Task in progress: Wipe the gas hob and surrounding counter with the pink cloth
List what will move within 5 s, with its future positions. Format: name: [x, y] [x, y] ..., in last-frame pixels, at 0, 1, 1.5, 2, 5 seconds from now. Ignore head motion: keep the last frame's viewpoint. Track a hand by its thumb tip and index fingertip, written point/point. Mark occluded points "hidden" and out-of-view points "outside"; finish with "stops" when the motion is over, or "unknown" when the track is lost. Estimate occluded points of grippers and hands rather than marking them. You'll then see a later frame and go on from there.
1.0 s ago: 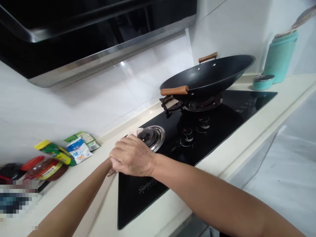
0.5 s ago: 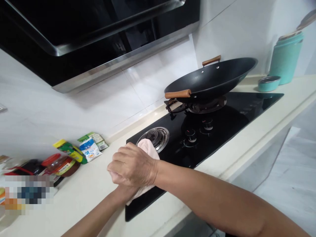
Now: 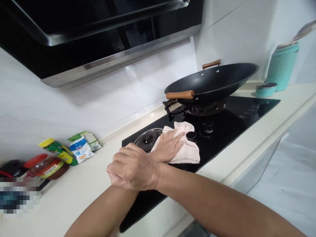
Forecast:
pink cloth: [182, 146] [152, 123] hidden hidden [133, 148]
left hand: [182, 143]/[185, 134] [152, 123]/[147, 122] unknown
right hand: [111, 172]/[114, 173] [111, 166]/[113, 165] [121, 153]/[123, 155] [138, 129]/[135, 132] [140, 132]/[138, 135]

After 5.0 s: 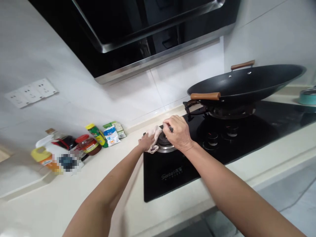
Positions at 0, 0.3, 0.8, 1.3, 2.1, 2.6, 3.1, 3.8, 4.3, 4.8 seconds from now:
pink cloth: [154, 140] [156, 154] [172, 197] [140, 195] [140, 141] [126, 154] [72, 203] outside [102, 187] [136, 148]
left hand: [155, 141]/[155, 135] [157, 156]/[157, 149] [167, 202]/[174, 187] [135, 197]/[141, 185] [139, 138]/[137, 135] [123, 155]/[119, 151] [68, 205]/[67, 198] outside/[93, 227] [102, 186]/[101, 178] [137, 143]/[134, 141]
right hand: [166, 124]/[164, 127] [167, 127]/[165, 131] [166, 134]/[165, 137] [156, 144]/[156, 148] [151, 154]/[150, 158] [153, 153]/[155, 156] [157, 154]/[158, 158] [155, 161]/[156, 165] [147, 163]/[148, 167] [150, 154]/[151, 157]

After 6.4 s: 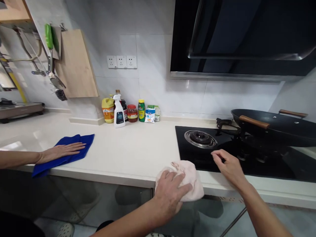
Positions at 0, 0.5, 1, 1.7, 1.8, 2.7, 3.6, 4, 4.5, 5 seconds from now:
pink cloth: [185, 179] [160, 161] [157, 148] [139, 165] [156, 173] [145, 168] [166, 134] [173, 140] [194, 157] [176, 162]
left hand: [182, 201]/[192, 187] [156, 149]/[157, 146] [168, 160]/[166, 151] [142, 175]/[142, 166] [162, 187]/[161, 173] [145, 168]/[146, 158] [167, 134]/[167, 133] [172, 132]/[175, 134] [194, 165]/[199, 162] [174, 155]/[178, 148]
right hand: [213, 154]/[211, 156] [226, 162]/[224, 163] [228, 162]/[225, 163] [228, 163]/[225, 163] [227, 163]/[225, 163] [226, 164]/[223, 165] [221, 168]/[221, 170] [221, 168]/[221, 170] [220, 165]/[218, 163] [174, 167]/[174, 152]

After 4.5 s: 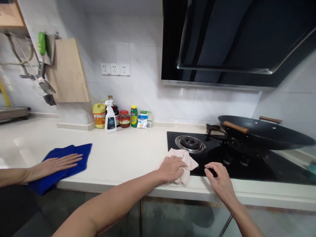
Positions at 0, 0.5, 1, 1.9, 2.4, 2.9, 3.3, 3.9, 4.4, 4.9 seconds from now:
pink cloth: [182, 163] [164, 169] [163, 153] [185, 135] [184, 140] [184, 149] [182, 158] [205, 168] [191, 161] [206, 150]
left hand: [181, 171]/[187, 168] [162, 161]/[166, 154] [157, 148]/[160, 147] [156, 154]/[159, 154] stops
right hand: [205, 170]/[204, 169] [161, 174]/[163, 159] [166, 153]/[165, 150] [186, 133]/[190, 131] unknown

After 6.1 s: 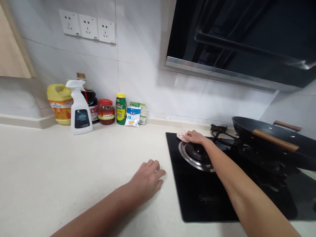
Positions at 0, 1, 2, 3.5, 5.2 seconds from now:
pink cloth: [183, 136] [191, 168] [236, 206] [220, 201] hidden
left hand: [160, 178]/[165, 176] [158, 183]/[164, 179] stops
right hand: [184, 136]/[187, 138] [179, 147]/[188, 156] [213, 167]/[217, 170] [193, 170]/[190, 159] unknown

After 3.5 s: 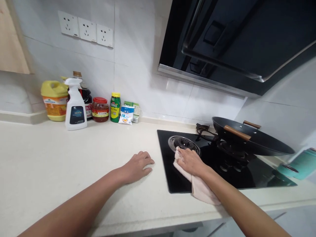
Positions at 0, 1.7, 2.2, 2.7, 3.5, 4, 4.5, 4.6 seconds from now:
pink cloth: [197, 180] hidden [214, 166] [197, 145] [174, 136] [172, 135] [172, 135] [170, 135]

